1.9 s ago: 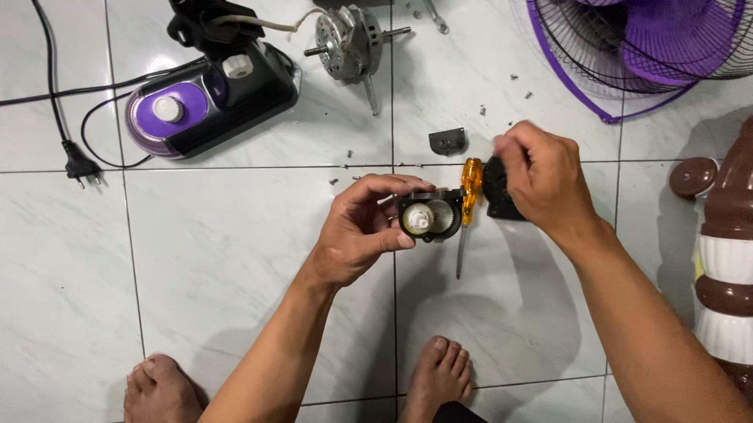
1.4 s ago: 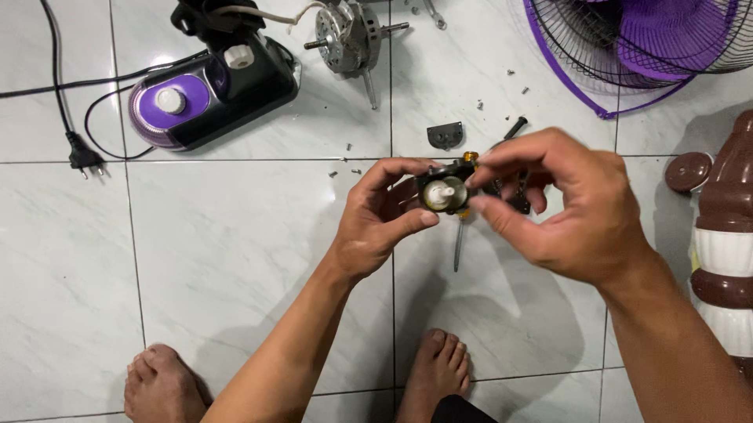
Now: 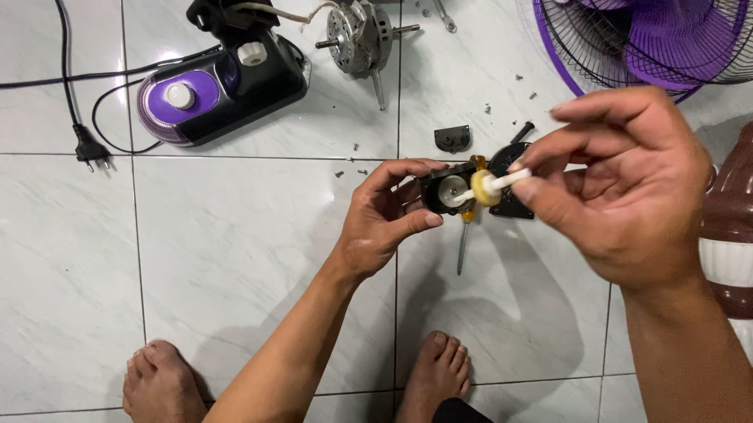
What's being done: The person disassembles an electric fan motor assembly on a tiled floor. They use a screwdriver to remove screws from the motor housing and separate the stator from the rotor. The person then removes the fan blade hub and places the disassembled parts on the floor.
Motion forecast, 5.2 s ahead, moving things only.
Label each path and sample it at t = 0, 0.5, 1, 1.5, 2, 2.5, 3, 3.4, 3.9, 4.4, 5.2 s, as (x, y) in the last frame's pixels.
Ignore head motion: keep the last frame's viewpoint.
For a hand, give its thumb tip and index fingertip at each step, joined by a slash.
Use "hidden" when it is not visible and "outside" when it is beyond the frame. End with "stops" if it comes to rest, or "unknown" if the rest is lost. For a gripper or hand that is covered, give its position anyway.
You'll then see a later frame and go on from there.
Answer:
black plastic gearbox housing: (447, 189) (438, 183) (394, 154) (390, 156) (389, 162) (384, 162) (388, 162) (391, 164) (391, 165) (392, 169) (406, 191)
white shaft with yellowish gear: (486, 187) (524, 176) (523, 154) (460, 124) (437, 117) (426, 119) (426, 120) (425, 120) (407, 129) stops
left hand: (439, 219)/(432, 173) (429, 215)/(420, 168) (388, 185)/(370, 143) (385, 182)/(369, 145) (385, 190)/(369, 152) (381, 187)/(365, 151) (383, 187)/(369, 152) (386, 191)/(372, 154) (386, 193)/(373, 154) (386, 197)/(374, 158) (394, 214)/(390, 171)
right hand: (527, 174)/(567, 109) (566, 162)/(582, 93) (556, 143)/(573, 90) (472, 118)/(484, 90) (447, 116)/(453, 86) (433, 119)/(434, 84) (434, 117)/(433, 85) (432, 118)/(431, 87) (433, 117)/(433, 87) (433, 114)/(433, 89) (462, 196)/(479, 147)

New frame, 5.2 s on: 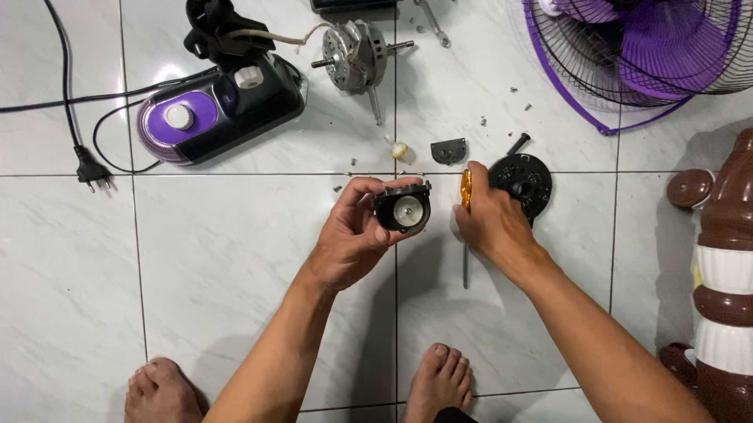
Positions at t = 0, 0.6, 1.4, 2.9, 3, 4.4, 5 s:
black plastic gearbox housing: (402, 208) (414, 204) (427, 199) (438, 204) (437, 206) (451, 204) (437, 210)
orange-handled screwdriver: (466, 223) (593, 151) (559, 189) (559, 192) (558, 196) (563, 145) (554, 192)
left hand: (390, 231)/(386, 187) (395, 224)/(396, 185) (411, 219)/(408, 178) (425, 221)/(433, 201) (425, 221)/(431, 202) (441, 239)/(446, 201) (426, 226)/(430, 208)
right hand: (458, 208)/(474, 159) (626, 132)/(688, 91) (533, 184)/(671, 156) (532, 185)/(676, 141) (529, 191)/(668, 147) (588, 133)/(663, 72) (556, 182)/(662, 121)

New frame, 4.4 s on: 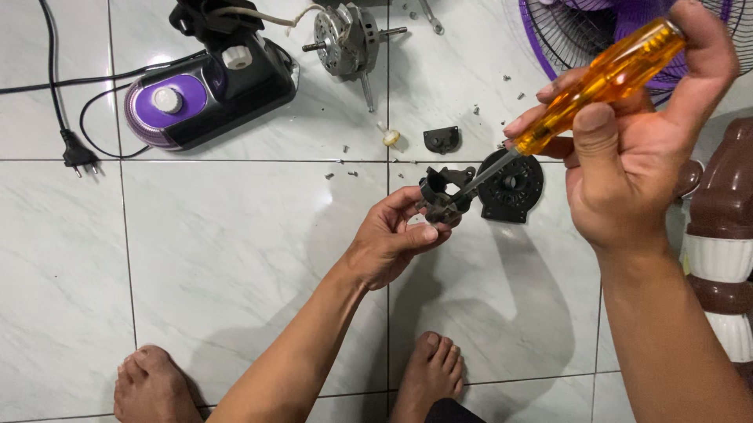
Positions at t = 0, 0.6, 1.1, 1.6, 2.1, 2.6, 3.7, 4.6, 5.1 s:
black plastic gearbox housing: (446, 196) (432, 202) (423, 214) (424, 214) (416, 208) (412, 202) (411, 196) (411, 189) (408, 181)
orange-handled screwdriver: (548, 126) (528, 166) (503, 198) (494, 201) (489, 193) (487, 181) (488, 175) (494, 164) (509, 160)
left hand: (436, 231)/(441, 193) (421, 218)/(425, 200) (419, 232)/(424, 208) (416, 230)/(423, 208) (412, 224)/(416, 205) (404, 218)/(414, 196) (407, 212)/(413, 194) (406, 206)/(411, 187) (402, 200)/(409, 182)
right hand: (581, 119)/(655, 54) (546, 167)/(652, 101) (526, 204)/(616, 157) (537, 219)/(583, 148) (554, 203)/(560, 152) (576, 181)/(567, 146) (566, 158)/(559, 132) (567, 144)/(558, 117) (576, 149)/(568, 99)

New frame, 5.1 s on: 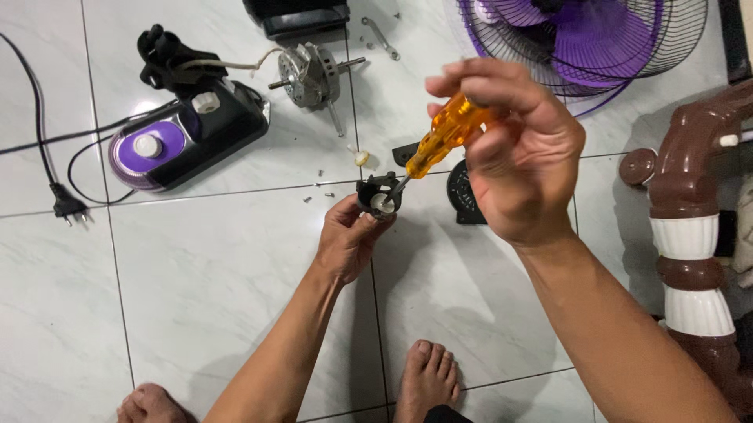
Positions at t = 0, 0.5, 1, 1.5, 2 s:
black plastic gearbox housing: (379, 196) (375, 190) (377, 193) (377, 197) (367, 178)
orange-handled screwdriver: (428, 154) (463, 168) (466, 198) (465, 238) (441, 207)
left hand: (374, 213)/(380, 197) (374, 209)/(376, 187) (375, 210)/(380, 192) (373, 214)/(379, 200) (362, 196)/(367, 192)
right hand: (476, 138)/(466, 100) (526, 145)/(505, 94) (508, 161)/(503, 118) (522, 200)/(500, 153) (501, 159)/(493, 102)

